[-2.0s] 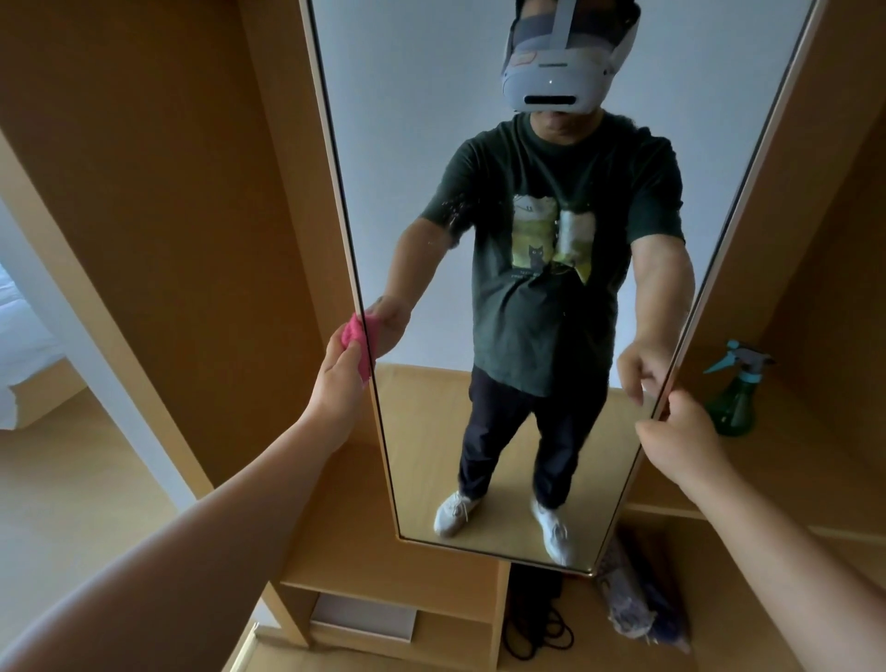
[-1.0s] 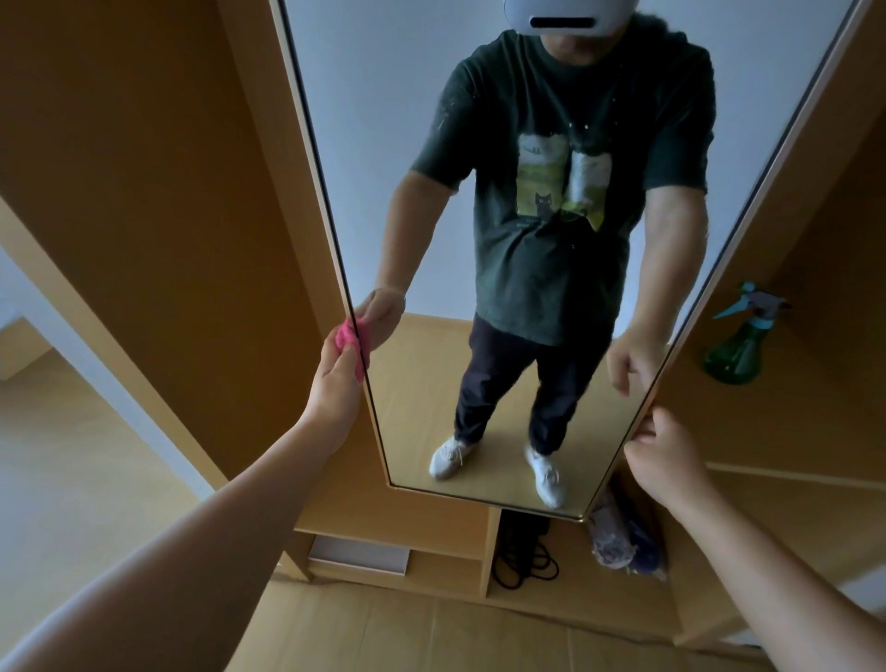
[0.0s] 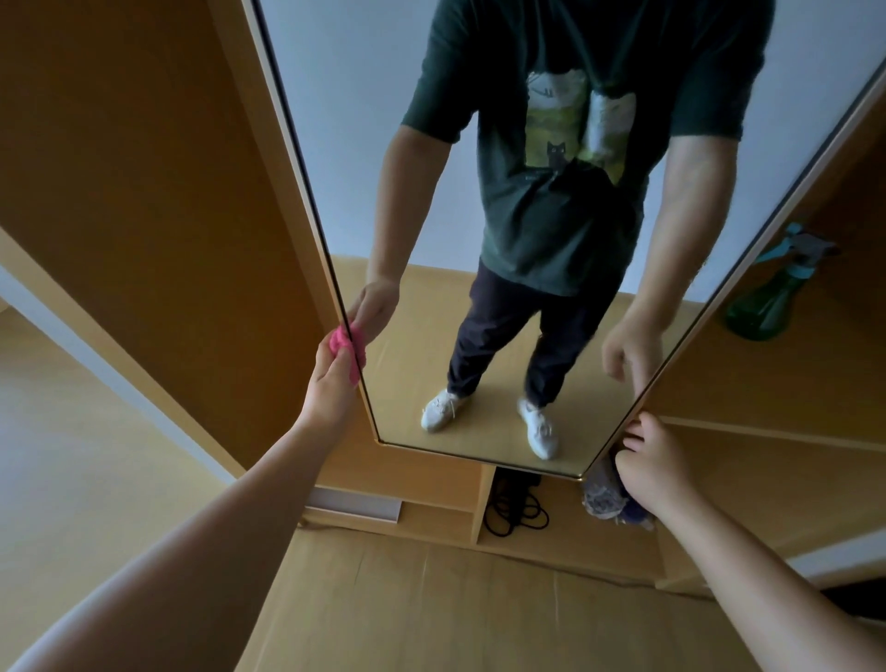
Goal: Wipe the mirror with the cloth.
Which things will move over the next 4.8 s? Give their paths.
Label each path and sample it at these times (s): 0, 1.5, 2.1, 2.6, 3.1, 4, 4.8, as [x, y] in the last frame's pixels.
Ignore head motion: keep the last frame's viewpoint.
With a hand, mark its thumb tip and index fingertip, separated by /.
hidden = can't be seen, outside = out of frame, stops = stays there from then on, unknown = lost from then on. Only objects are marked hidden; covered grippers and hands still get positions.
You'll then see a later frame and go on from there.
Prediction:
pink cloth: [342, 348] [368, 430] [385, 454] [407, 462] [454, 465] [529, 482] [572, 504]
tall framed mirror: [533, 180] [502, 242] [492, 264] [495, 266] [500, 258] [496, 259] [481, 225]
left hand: [347, 334]/[343, 323] [369, 418]/[373, 411] [379, 441]/[385, 436] [398, 458]/[405, 446] [461, 484]/[458, 452] [536, 501]/[531, 485] [571, 530]/[571, 489]
right hand: [628, 458]/[631, 410] [607, 483]/[599, 449] [600, 482]/[597, 445] [598, 484]/[599, 450] [593, 483]/[594, 453] [598, 491]/[587, 446] [639, 499]/[627, 450]

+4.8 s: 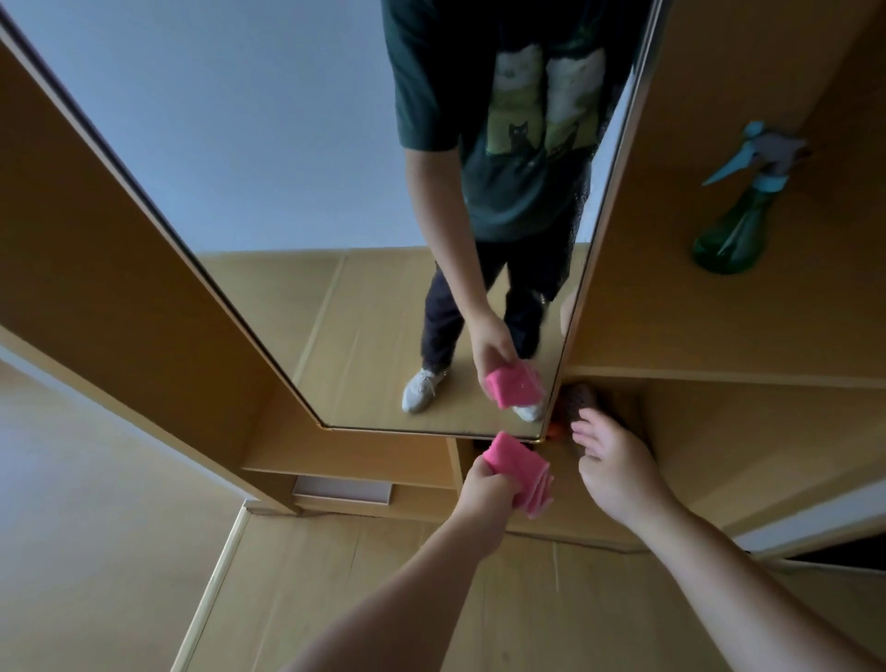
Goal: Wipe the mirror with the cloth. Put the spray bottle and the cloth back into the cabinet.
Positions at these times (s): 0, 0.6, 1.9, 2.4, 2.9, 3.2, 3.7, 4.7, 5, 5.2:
pink cloth: [519, 472] [364, 413] outside outside outside outside outside outside outside outside
tall framed mirror: [388, 166] [388, 166] outside outside outside outside outside outside outside outside
left hand: [516, 502]/[520, 457] [379, 403]/[385, 363] unknown
right hand: [589, 462]/[579, 409] [399, 403]/[394, 373] unknown

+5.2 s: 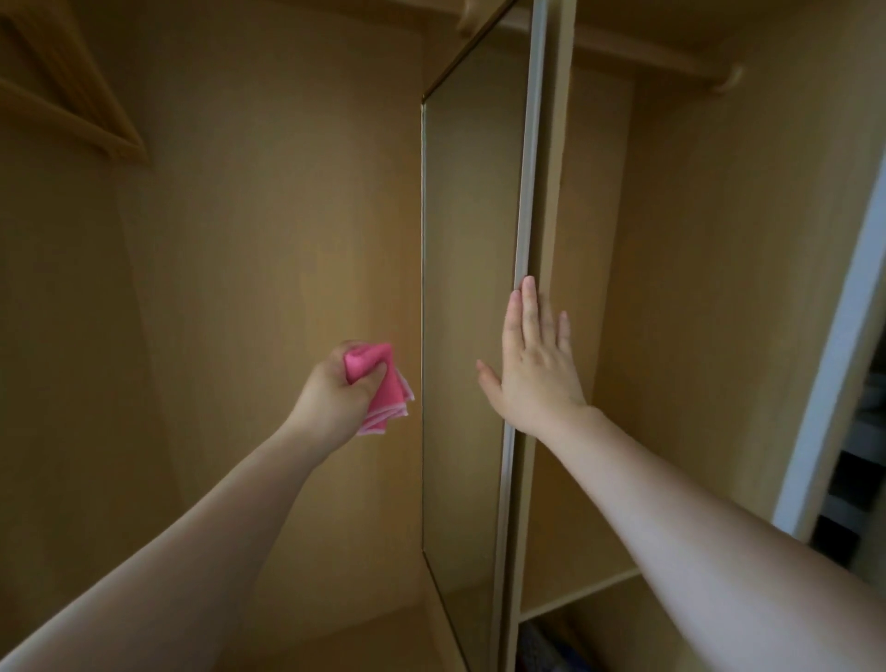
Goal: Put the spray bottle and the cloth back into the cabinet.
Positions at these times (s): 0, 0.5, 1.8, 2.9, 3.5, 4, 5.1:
pink cloth: [378, 387] [519, 442] [633, 465] [628, 460] [642, 491] outside outside
tall framed mirror: [472, 333] [506, 446] stops
green spray bottle: [619, 460] [619, 460] [619, 460] [641, 457] [663, 464] [722, 606] outside
left hand: [384, 363]/[384, 347] [531, 420]/[530, 391] [639, 452]/[629, 440] [629, 453]/[618, 441] [644, 482]/[627, 465] [640, 664]/[624, 633] outside
right hand: [477, 357]/[519, 286] [618, 406]/[614, 374] [697, 449]/[687, 422] [626, 440]/[634, 443] [647, 445]/[639, 438] [687, 564]/[674, 545] [459, 670]/[448, 657]

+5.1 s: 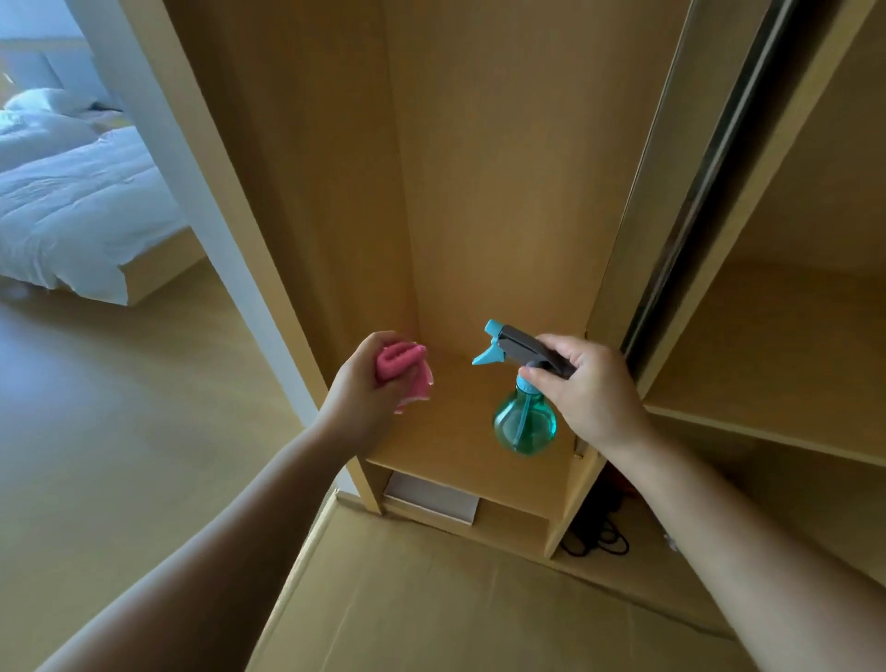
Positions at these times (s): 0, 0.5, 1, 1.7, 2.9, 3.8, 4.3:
pink cloth: [406, 373] [370, 383] [388, 479] [430, 525] [438, 515] [419, 513] [414, 522]
green spray bottle: [526, 398] [445, 434] [442, 506] [474, 544] [505, 521] [515, 509] [515, 509]
left hand: [421, 370]/[411, 336] [378, 391]/[378, 367] [390, 483]/[394, 469] [433, 526]/[435, 518] [441, 517]/[443, 507] [422, 516]/[424, 502] [418, 516]/[416, 502]
right hand: [524, 367]/[519, 354] [446, 420]/[450, 415] [447, 504]/[448, 501] [477, 539]/[479, 535] [506, 532]/[512, 523] [468, 522]/[467, 510] [414, 524]/[414, 513]

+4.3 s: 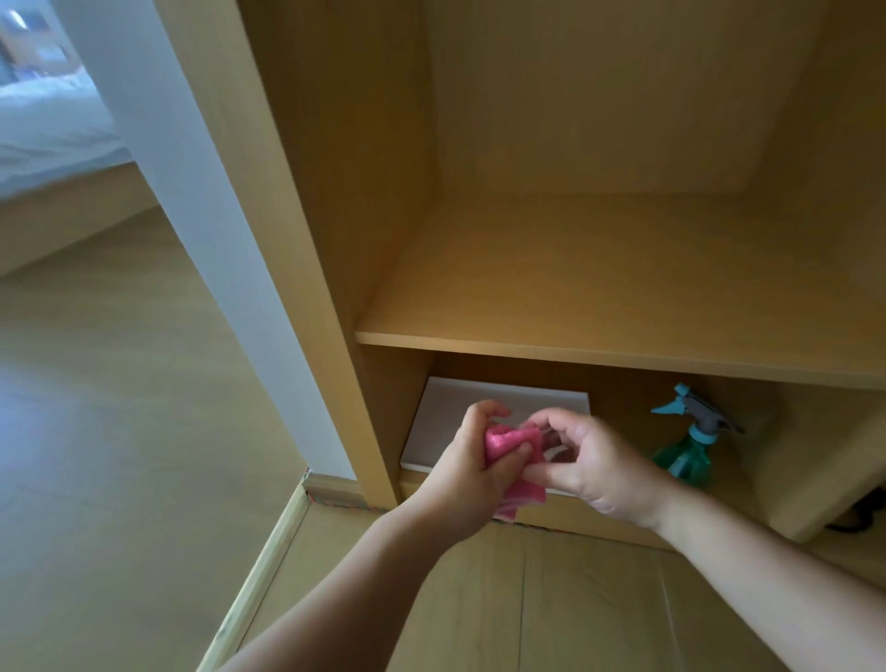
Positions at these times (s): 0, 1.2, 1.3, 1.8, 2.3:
pink cloth: [515, 466] [498, 473] [500, 468] [494, 437] [492, 444]
left hand: [528, 444]/[513, 413] [464, 437]/[471, 446] [454, 429]/[461, 434] [449, 419]/[452, 406] [449, 450]/[456, 420]
right hand: [517, 472]/[510, 443] [530, 491]/[536, 453] [549, 469]/[551, 447] [536, 427]/[521, 435] [521, 455]/[523, 428]

